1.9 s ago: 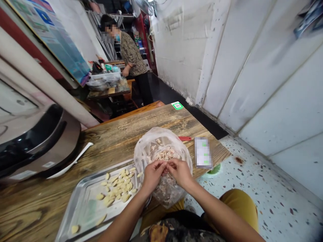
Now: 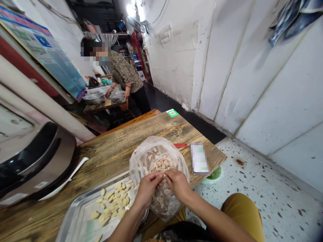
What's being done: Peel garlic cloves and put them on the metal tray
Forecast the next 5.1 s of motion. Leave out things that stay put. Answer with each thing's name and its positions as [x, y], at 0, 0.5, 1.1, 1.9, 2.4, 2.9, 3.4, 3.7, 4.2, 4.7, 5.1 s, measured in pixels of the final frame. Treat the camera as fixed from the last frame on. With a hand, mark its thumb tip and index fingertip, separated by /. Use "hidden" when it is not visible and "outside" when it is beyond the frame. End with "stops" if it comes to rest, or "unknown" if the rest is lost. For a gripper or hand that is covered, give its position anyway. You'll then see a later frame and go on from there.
garlic clove: [164, 175] [164, 174] [164, 171] [164, 173] [165, 172] [169, 167] [165, 170] [165, 170] [165, 171] [167, 170] [167, 168]
left hand: [164, 174]/[165, 176] [166, 173]/[165, 177] [164, 172]/[165, 172] [163, 176]/[165, 176] [161, 175]/[162, 176] [165, 172]/[167, 169] [164, 171]/[167, 169] [164, 174]/[168, 175] [165, 174]/[168, 174] [163, 172]/[164, 175] [165, 171]/[168, 170]
right hand: [166, 176]/[161, 177] [167, 176]/[165, 179] [165, 174]/[166, 169] [166, 176]/[162, 175] [164, 173]/[166, 170] [169, 169]/[168, 165] [168, 172]/[165, 167] [169, 174]/[163, 169] [168, 174]/[163, 170] [167, 171]/[165, 168] [168, 170]/[168, 167]

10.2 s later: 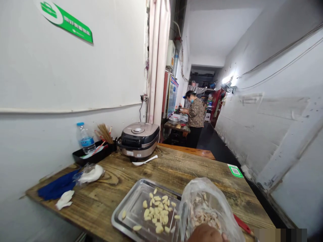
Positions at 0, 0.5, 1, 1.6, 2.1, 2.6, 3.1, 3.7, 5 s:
garlic clove: hidden [219, 237] [223, 237] outside outside outside outside [217, 241] outside
left hand: outside [215, 217]/outside [220, 233]/outside outside outside [223, 240]/outside outside outside/[217, 238] [214, 233]/outside

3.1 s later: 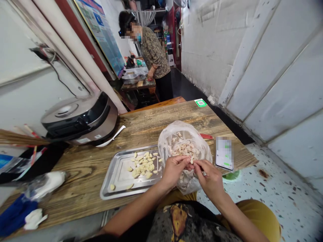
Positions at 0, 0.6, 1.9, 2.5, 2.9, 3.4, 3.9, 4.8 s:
left hand: [192, 158]/[193, 158] [190, 161]/[190, 156] [187, 155]/[186, 161] [188, 165]/[190, 163] [145, 162]/[149, 158] [171, 158]/[174, 154] [183, 156]/[185, 152] [178, 153]/[181, 151]
right hand: [197, 166]/[192, 162] [194, 160]/[193, 163] [195, 163]/[193, 160] [188, 166]/[185, 170] [185, 152]/[183, 154] [184, 148]/[184, 150] [188, 159]/[183, 153] [185, 163]/[185, 166]

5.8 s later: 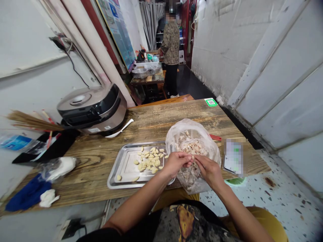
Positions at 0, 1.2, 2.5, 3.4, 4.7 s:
garlic clove: [193, 157] [199, 154] [196, 158] [195, 157] [198, 159]
right hand: [197, 161]/[192, 156] [201, 156]/[199, 154] [199, 160]/[194, 158] stops

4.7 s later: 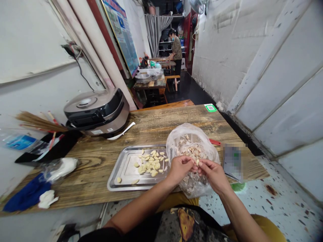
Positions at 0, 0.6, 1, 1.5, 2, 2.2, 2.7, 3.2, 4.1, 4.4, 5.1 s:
left hand: [196, 160]/[196, 162] [195, 163]/[198, 162] [195, 164]/[200, 163] [195, 165]/[201, 164] [197, 169]/[202, 169] [199, 171]/[204, 168] [198, 166]/[198, 162] [195, 165]/[195, 159] [196, 168]/[200, 165] [198, 166]/[199, 163] [196, 165]/[196, 159]
right hand: [199, 163]/[196, 162] [200, 165]/[196, 163] [200, 165]/[196, 164] [200, 165]/[196, 164] [201, 171]/[196, 173] [200, 170]/[198, 174] [200, 165]/[199, 167] [200, 165]/[198, 167] [198, 168]/[197, 172] [200, 164]/[199, 166] [201, 163]/[197, 161]

